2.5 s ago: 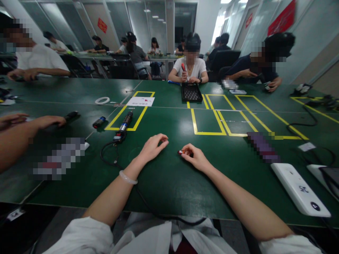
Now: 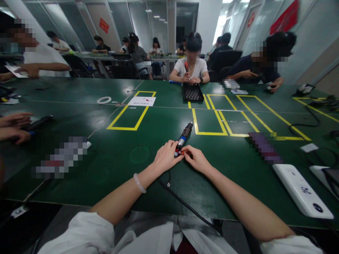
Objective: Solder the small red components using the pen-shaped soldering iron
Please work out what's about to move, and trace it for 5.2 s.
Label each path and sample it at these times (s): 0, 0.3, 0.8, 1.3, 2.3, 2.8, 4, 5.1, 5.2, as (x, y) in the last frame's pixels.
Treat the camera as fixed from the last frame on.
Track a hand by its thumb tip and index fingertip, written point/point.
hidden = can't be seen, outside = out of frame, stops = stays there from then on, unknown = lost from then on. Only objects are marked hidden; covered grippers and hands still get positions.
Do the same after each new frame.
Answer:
black and blue corded pen-shaped tool: (183, 140) (180, 137) (143, 125) (129, 125) stops
small red component: (180, 153) (174, 150) hidden hidden (181, 147) (183, 151) (182, 151) (176, 148) (176, 146)
left hand: (182, 155)/(180, 143) (177, 152)/(177, 139) (144, 136)/(139, 128) (129, 137)/(125, 128) (181, 149)/(184, 141) (182, 154)/(182, 151) (182, 154)/(181, 152) (174, 149)/(175, 149) (168, 143)/(169, 142)
right hand: (185, 154)/(181, 152) (186, 154)/(183, 151) (185, 154)/(183, 153) (185, 154)/(183, 154) (184, 155)/(182, 147) (183, 155)/(183, 152) (184, 154)/(183, 151) (178, 150)/(179, 148) (176, 148)/(178, 147)

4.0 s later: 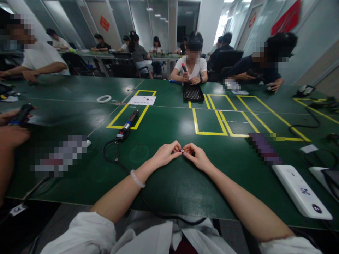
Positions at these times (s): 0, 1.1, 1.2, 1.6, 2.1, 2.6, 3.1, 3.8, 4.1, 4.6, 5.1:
black and blue corded pen-shaped tool: (128, 124) (128, 124) (128, 124) (128, 123) (146, 127) (180, 133) (179, 133) (178, 132) (176, 132) (142, 123) (125, 124)
small red component: (182, 150) (176, 147) (176, 145) (179, 142) (179, 141) (184, 141) (182, 144) (180, 144) (177, 144) hidden hidden
left hand: (182, 153)/(181, 151) (174, 148)/(175, 148) (168, 143)/(169, 141) (130, 137)/(123, 129) (149, 141)/(145, 131) (181, 148)/(178, 135) (181, 148)/(177, 134) (182, 146)/(176, 133) (179, 144)/(174, 132) (145, 134)/(138, 127) (126, 135)/(120, 128)
right hand: (184, 153)/(183, 151) (177, 149)/(179, 148) (176, 147)/(178, 146) (180, 144)/(181, 142) (181, 143)/(181, 141) (185, 143)/(185, 141) (183, 146)/(183, 144) (184, 145)/(181, 144) (183, 146)/(179, 139) (184, 145)/(181, 140) (184, 146)/(180, 142)

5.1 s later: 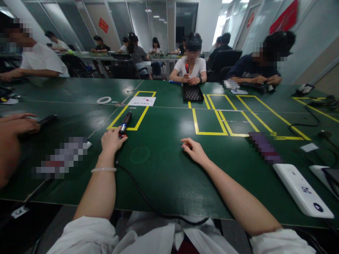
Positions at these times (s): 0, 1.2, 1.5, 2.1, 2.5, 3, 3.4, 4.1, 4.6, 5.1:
black and blue corded pen-shaped tool: (125, 126) (123, 127) (123, 127) (123, 127) (123, 127) (123, 127) (124, 127) (161, 130) (175, 136) (175, 135)
left hand: (126, 136)/(121, 129) (178, 148)/(182, 141) (178, 150)/(179, 144) (179, 150)/(180, 145) (178, 149)/(178, 147) (152, 134)/(150, 128) (129, 139)/(121, 133) (165, 145)/(160, 134) (176, 151)/(174, 139) (177, 150)/(174, 138)
right hand: (184, 146)/(181, 142) (179, 151)/(177, 146) (180, 150)/(179, 147) stops

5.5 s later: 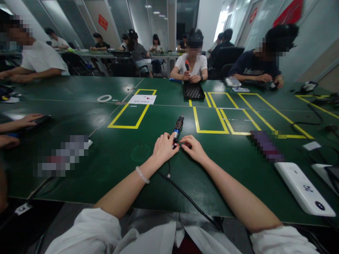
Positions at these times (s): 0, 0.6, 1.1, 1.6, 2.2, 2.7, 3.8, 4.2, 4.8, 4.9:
black and blue corded pen-shaped tool: (177, 132) (142, 125) (126, 124) (125, 124) (126, 125) (126, 125) (126, 125) (126, 125) (128, 125) (129, 124)
left hand: (177, 146)/(175, 134) (145, 135)/(139, 126) (128, 136)/(122, 127) (126, 133)/(122, 133) (177, 147)/(180, 143) (180, 150)/(180, 145) (180, 147)/(179, 146) (141, 127)/(136, 123) (132, 137)/(125, 131) (134, 137)/(127, 131)

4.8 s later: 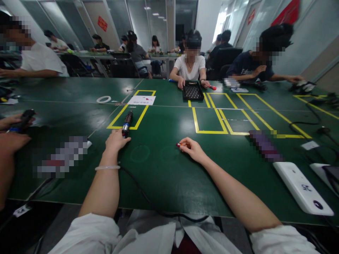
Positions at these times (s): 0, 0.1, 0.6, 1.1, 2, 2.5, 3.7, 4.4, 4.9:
black and blue corded pen-shaped tool: (127, 126) (128, 125) (154, 128) (173, 134) (174, 133) (156, 127) (120, 127) stops
left hand: (131, 138)/(124, 131) (133, 138)/(126, 132) (158, 141)/(153, 131) (175, 150)/(173, 137) (178, 147)/(173, 136) (157, 139)/(153, 130) (140, 130)/(140, 129) (176, 150)/(181, 139) (177, 150)/(177, 149)
right hand: (180, 147)/(180, 145) (180, 147)/(180, 145) (179, 147)/(180, 145) (180, 147)/(180, 145) (181, 148)/(179, 143) (183, 147)/(181, 147) (182, 148)/(180, 148) (177, 153)/(176, 151) (177, 152)/(178, 148)

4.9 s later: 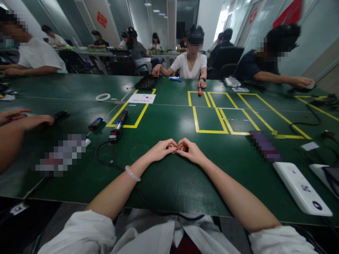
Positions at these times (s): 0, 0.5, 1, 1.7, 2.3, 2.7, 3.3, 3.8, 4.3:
black and blue corded pen-shaped tool: (119, 125) (119, 125) (119, 125) (120, 124) (120, 124) (125, 125) (169, 131) (177, 134) (177, 134)
left hand: (177, 149)/(178, 148) (178, 150)/(179, 146) (177, 148)/(178, 147) (130, 133)/(121, 126) (123, 132)/(118, 128) (133, 136)/(125, 129) (170, 146)/(169, 132) (177, 151)/(176, 136) (179, 151)/(176, 137)

